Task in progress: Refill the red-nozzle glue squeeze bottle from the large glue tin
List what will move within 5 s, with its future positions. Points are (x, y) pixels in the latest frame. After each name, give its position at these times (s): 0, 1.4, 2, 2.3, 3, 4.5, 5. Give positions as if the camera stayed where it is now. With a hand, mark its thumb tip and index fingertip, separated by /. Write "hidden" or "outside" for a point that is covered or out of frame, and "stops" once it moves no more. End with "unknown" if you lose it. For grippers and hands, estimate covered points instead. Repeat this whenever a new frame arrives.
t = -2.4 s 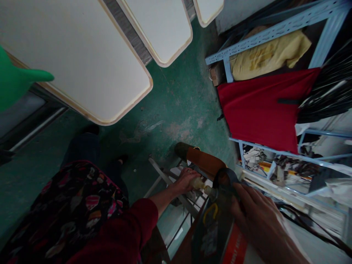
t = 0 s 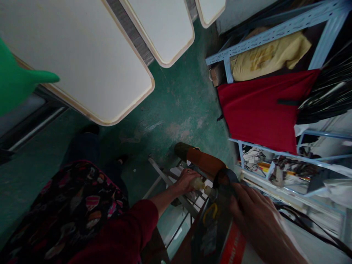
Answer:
right hand: (232, 199)/(230, 187) (232, 198)/(229, 186) (231, 197)/(229, 186) (231, 197)/(229, 185) (231, 197)/(229, 186) (231, 200)/(226, 194) (227, 197)/(226, 186)

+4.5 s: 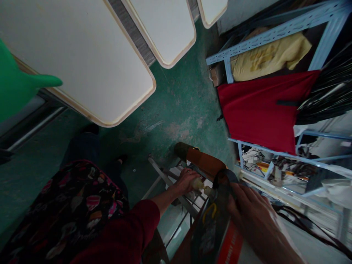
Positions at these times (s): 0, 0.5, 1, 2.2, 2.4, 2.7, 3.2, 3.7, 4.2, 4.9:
right hand: (232, 202)/(227, 195) (228, 199)/(226, 187) (225, 198)/(226, 186) (228, 197)/(227, 186) (228, 196)/(227, 185) (228, 197)/(227, 186) (227, 198)/(226, 187) (227, 197)/(227, 185) (228, 199)/(226, 188) (229, 199)/(226, 189)

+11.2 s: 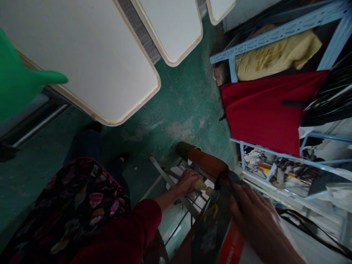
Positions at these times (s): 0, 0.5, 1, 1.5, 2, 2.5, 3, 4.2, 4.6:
right hand: (234, 203)/(228, 195) (232, 201)/(229, 190) (232, 201)/(229, 189) (232, 201)/(229, 189) (232, 199)/(230, 187) (232, 200)/(227, 190) (231, 200)/(227, 191) (231, 199)/(229, 187) (233, 201)/(227, 193)

